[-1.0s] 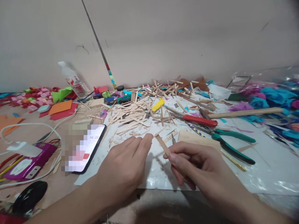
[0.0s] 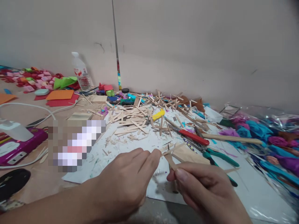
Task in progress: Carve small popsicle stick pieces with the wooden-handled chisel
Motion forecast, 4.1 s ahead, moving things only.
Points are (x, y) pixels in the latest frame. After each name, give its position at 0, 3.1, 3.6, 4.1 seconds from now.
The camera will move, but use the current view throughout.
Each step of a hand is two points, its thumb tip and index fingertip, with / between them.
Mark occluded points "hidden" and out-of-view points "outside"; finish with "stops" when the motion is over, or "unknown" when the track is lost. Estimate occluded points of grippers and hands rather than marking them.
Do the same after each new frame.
slotted popsicle stick: (164, 153) (141, 215) (141, 216) (145, 218)
left hand: (141, 168)/(161, 157) outside/(137, 222) outside outside

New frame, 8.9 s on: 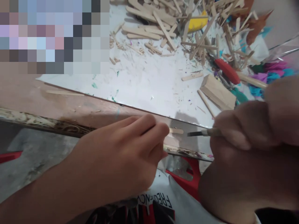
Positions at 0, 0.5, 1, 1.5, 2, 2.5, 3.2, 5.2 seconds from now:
wooden-handled chisel: hidden hidden (180, 125) (236, 87) (187, 68) (223, 74) (211, 73) hidden
left hand: (159, 147)/(158, 141) (154, 146)/(162, 141) (152, 143)/(158, 142) (154, 146)/(155, 144) (157, 146)/(159, 139) (158, 148)/(155, 147) (154, 143)/(155, 142) (148, 131)/(153, 138)

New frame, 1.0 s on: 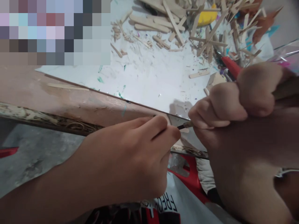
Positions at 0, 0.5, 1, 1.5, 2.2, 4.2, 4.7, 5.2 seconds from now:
wooden-handled chisel: (190, 124) (264, 85) (207, 63) (242, 71) (232, 70) hidden hidden (229, 158)
slotted popsicle stick: (182, 131) (182, 131) (180, 130) (179, 130) (181, 130) (178, 126) stops
left hand: (159, 143)/(164, 141) (161, 146)/(161, 143) (164, 146)/(165, 138) (166, 148)/(161, 146) (161, 142)/(161, 141) (155, 130)/(159, 137) (154, 132)/(161, 136) (157, 133)/(163, 135)
right hand: outside/(284, 115) (204, 34)/(253, 102) (212, 24)/(216, 75) (257, 17)/(245, 86) outside/(228, 64) unknown

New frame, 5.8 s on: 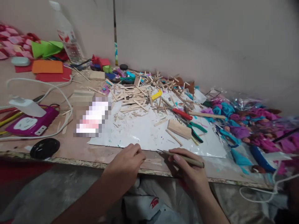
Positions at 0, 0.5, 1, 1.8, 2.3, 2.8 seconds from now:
slotted popsicle stick: (148, 161) (148, 150) (148, 141) (143, 142) (157, 163) (161, 161)

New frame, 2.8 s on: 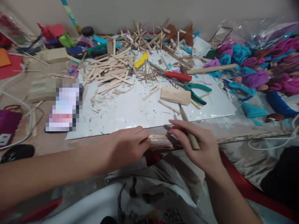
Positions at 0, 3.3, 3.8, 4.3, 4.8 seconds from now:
wooden-handled chisel: (188, 128) hidden (183, 141) (179, 140) (178, 132)
left hand: (143, 141)/(143, 148) (136, 141)/(144, 146) stops

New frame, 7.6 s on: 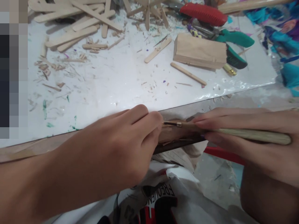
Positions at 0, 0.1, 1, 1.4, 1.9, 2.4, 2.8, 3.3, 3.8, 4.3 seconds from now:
wooden-handled chisel: (229, 132) (229, 128) (230, 134) (233, 123) (230, 129) (230, 126) (230, 129) stops
right hand: (200, 130)/(197, 127) (198, 124)/(198, 121) (199, 130)/(196, 124) (196, 116)/(198, 114) (198, 124)/(199, 120) (194, 120)/(196, 119) (197, 124)/(199, 119) (193, 122)/(198, 118) (198, 128)/(201, 124) (197, 124)/(198, 120)

